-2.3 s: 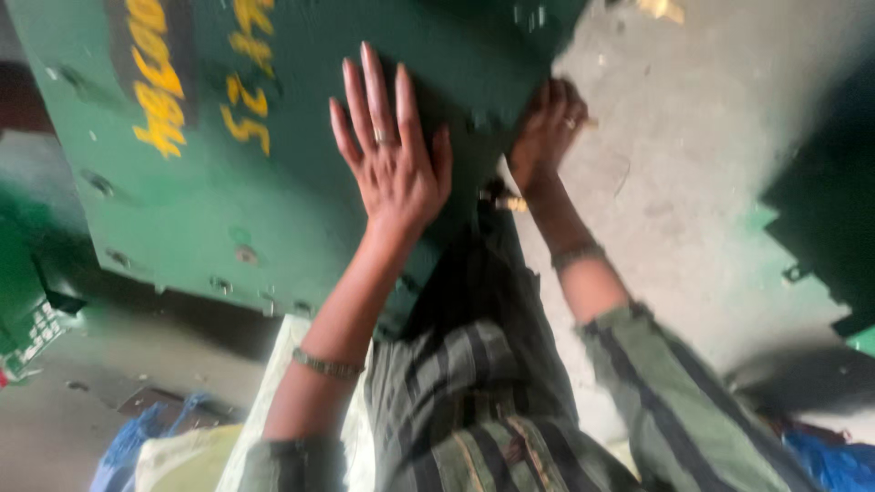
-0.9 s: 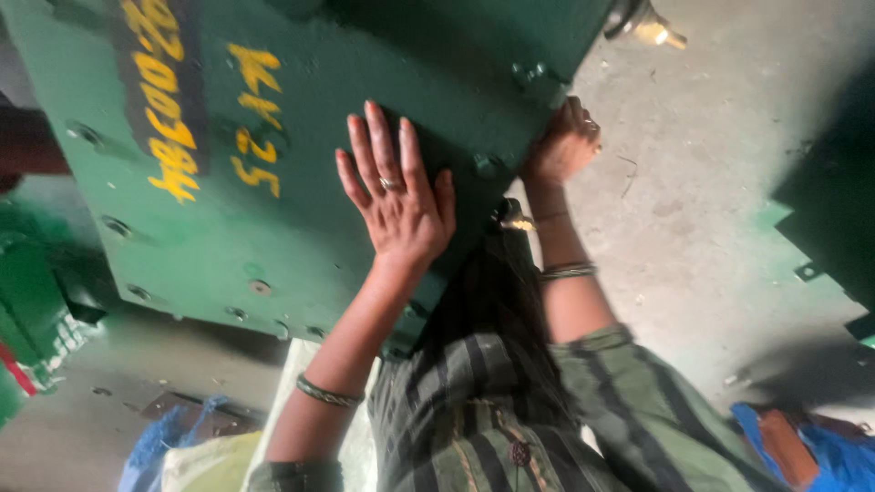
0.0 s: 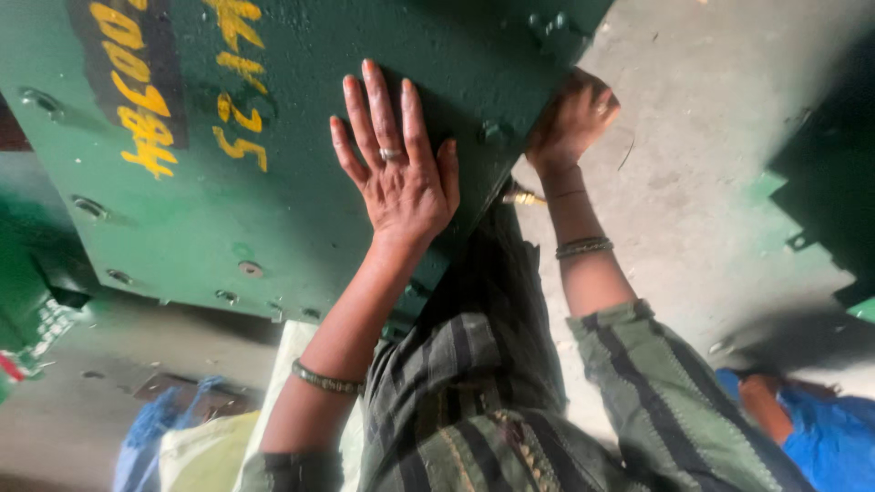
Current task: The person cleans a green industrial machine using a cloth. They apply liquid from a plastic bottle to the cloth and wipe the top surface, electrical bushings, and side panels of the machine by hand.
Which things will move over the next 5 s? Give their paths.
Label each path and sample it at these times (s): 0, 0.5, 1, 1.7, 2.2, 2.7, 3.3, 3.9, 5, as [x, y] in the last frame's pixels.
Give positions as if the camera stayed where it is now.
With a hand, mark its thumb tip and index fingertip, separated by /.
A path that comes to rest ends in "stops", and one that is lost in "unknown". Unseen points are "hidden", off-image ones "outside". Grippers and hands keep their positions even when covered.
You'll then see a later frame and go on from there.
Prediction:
grey-beige cleaning cloth: hidden [586, 75] [609, 211] [666, 146] outside outside outside outside outside
left hand: [445, 139]/[403, 87] [445, 136]/[402, 87] [445, 157]/[388, 108] [687, 159]/[653, 152] outside outside outside outside outside
right hand: [534, 110]/[568, 79] [554, 54]/[583, 18] [627, 188]/[613, 174] outside unknown

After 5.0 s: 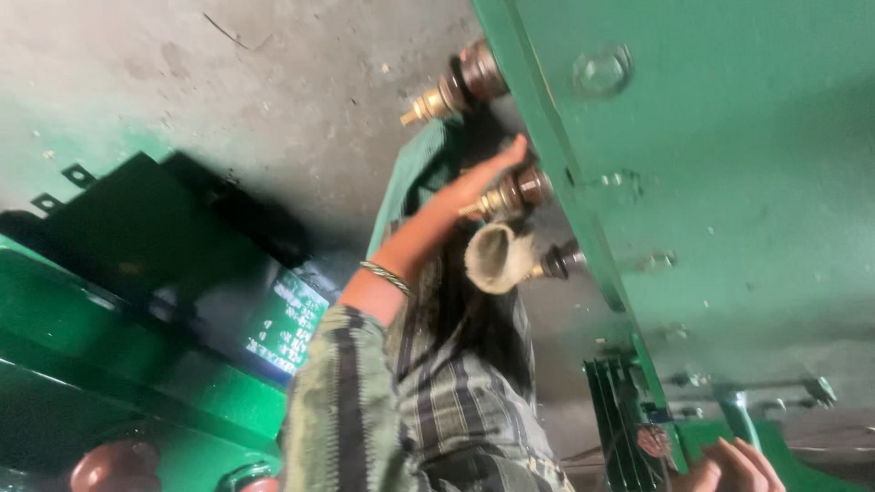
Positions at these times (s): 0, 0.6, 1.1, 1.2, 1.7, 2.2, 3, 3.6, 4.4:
grey-beige cleaning cloth: [498, 251] [485, 166] [539, 232] [541, 220] [540, 228] [500, 159] [477, 245] [560, 256] [576, 293]
left hand: [528, 153]/[544, 180] [529, 238]/[530, 193] [538, 211]/[524, 175] [548, 207]/[527, 171] [536, 168]/[547, 179] [540, 205]/[537, 175] [474, 186]/[492, 172] [596, 336]/[566, 271] [570, 277]/[560, 258]
right hand: [734, 463]/[728, 459] [730, 472]/[726, 474] [712, 462]/[715, 466] [708, 462]/[712, 465] [726, 459]/[725, 455] [726, 481]/[716, 471] [708, 482]/[709, 475] [719, 490]/[715, 481] [709, 477]/[703, 470]

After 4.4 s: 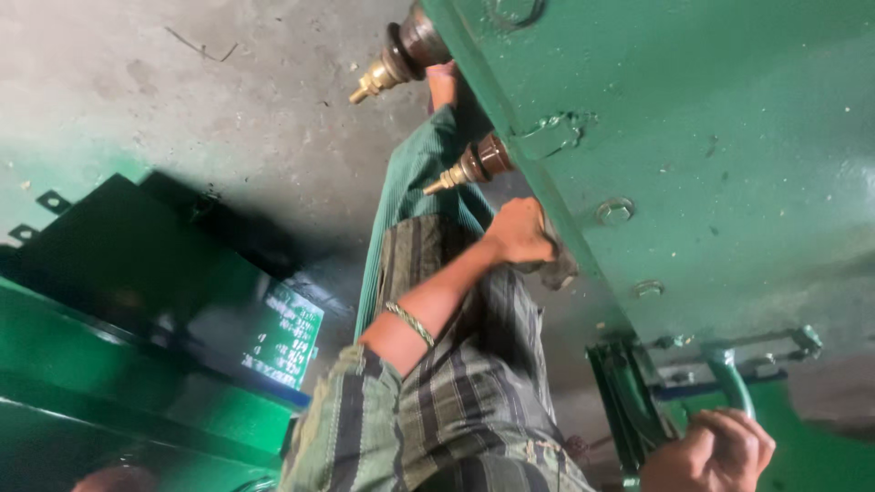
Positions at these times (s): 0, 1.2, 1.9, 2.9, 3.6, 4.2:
grey-beige cleaning cloth: [552, 260] [542, 239] [533, 258] [549, 274] [549, 239] [531, 262]
left hand: [545, 243]/[534, 225] [524, 250]/[522, 218] [536, 257]/[543, 236] [535, 218]/[549, 222] [545, 244]/[534, 214] [531, 244]/[539, 243]

